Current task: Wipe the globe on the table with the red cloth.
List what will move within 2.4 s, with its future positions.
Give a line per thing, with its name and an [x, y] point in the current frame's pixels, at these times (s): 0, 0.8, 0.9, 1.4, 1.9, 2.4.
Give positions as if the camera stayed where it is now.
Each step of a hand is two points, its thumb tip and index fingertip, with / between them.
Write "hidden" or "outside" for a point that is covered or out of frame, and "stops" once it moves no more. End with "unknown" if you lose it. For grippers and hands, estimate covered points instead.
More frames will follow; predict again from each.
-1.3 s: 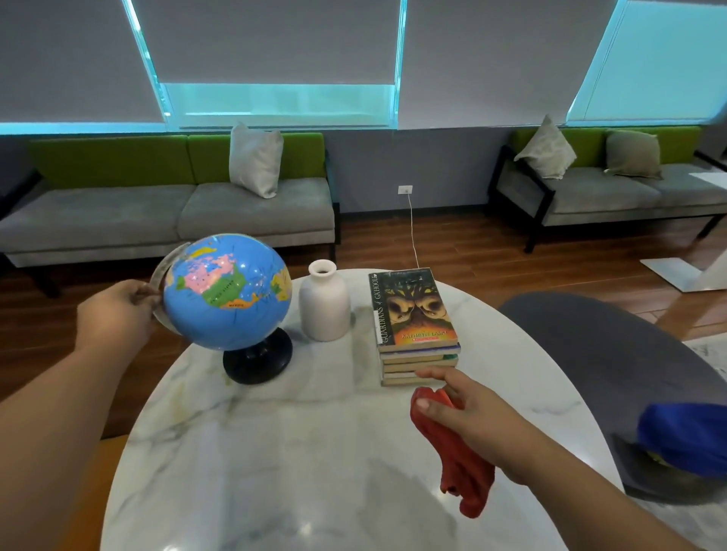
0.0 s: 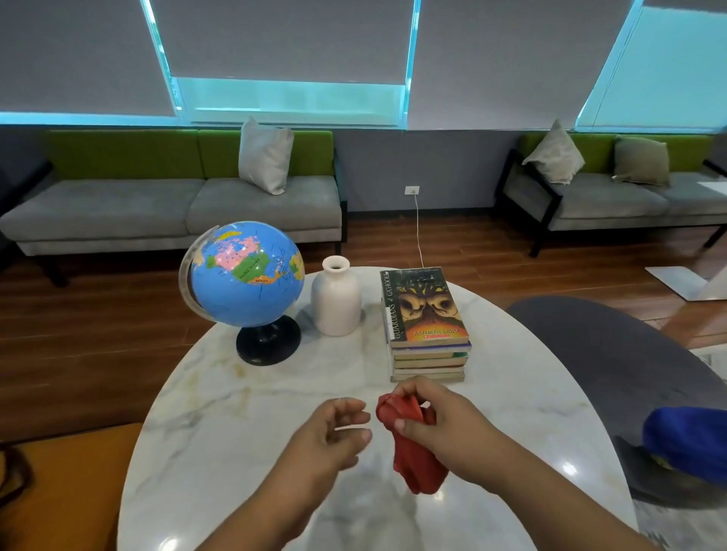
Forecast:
red cloth: [412, 445] [420, 478] [428, 476] [547, 419] [606, 362] [594, 398]
left hand: [372, 438]/[365, 408] [428, 494]/[407, 462] [423, 478]/[409, 452] [546, 428]/[505, 398] [537, 415]/[510, 413] [518, 406]/[495, 403]
right hand: [394, 420]/[390, 400] [433, 448]/[422, 437] [437, 450]/[432, 442] [555, 416]/[538, 394] [615, 352]/[612, 343] [594, 379]/[595, 372]

